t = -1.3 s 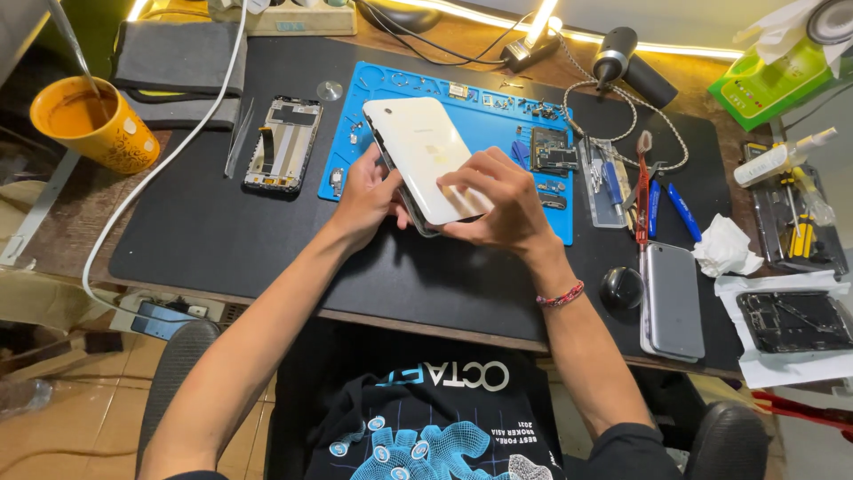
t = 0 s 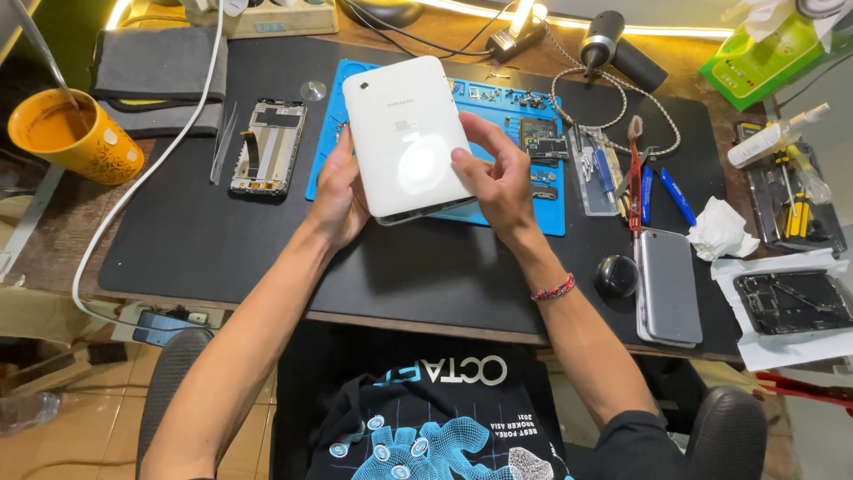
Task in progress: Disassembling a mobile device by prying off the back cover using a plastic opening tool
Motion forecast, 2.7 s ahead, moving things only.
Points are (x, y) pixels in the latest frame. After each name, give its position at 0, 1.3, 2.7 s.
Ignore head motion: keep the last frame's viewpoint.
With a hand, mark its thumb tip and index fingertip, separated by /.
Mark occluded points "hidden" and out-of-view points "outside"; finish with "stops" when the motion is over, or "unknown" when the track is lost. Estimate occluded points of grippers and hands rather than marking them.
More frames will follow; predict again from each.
white Samsung tablet: (409, 139) (422, 164) (418, 153)
blue plastic opening pick: hidden (500, 144) (482, 126)
left hand: (373, 138)/(377, 109) (396, 152)/(392, 124) (368, 143)/(384, 123)
right hand: (458, 149)/(462, 111) (510, 142)/(515, 137) (489, 122)/(493, 116)

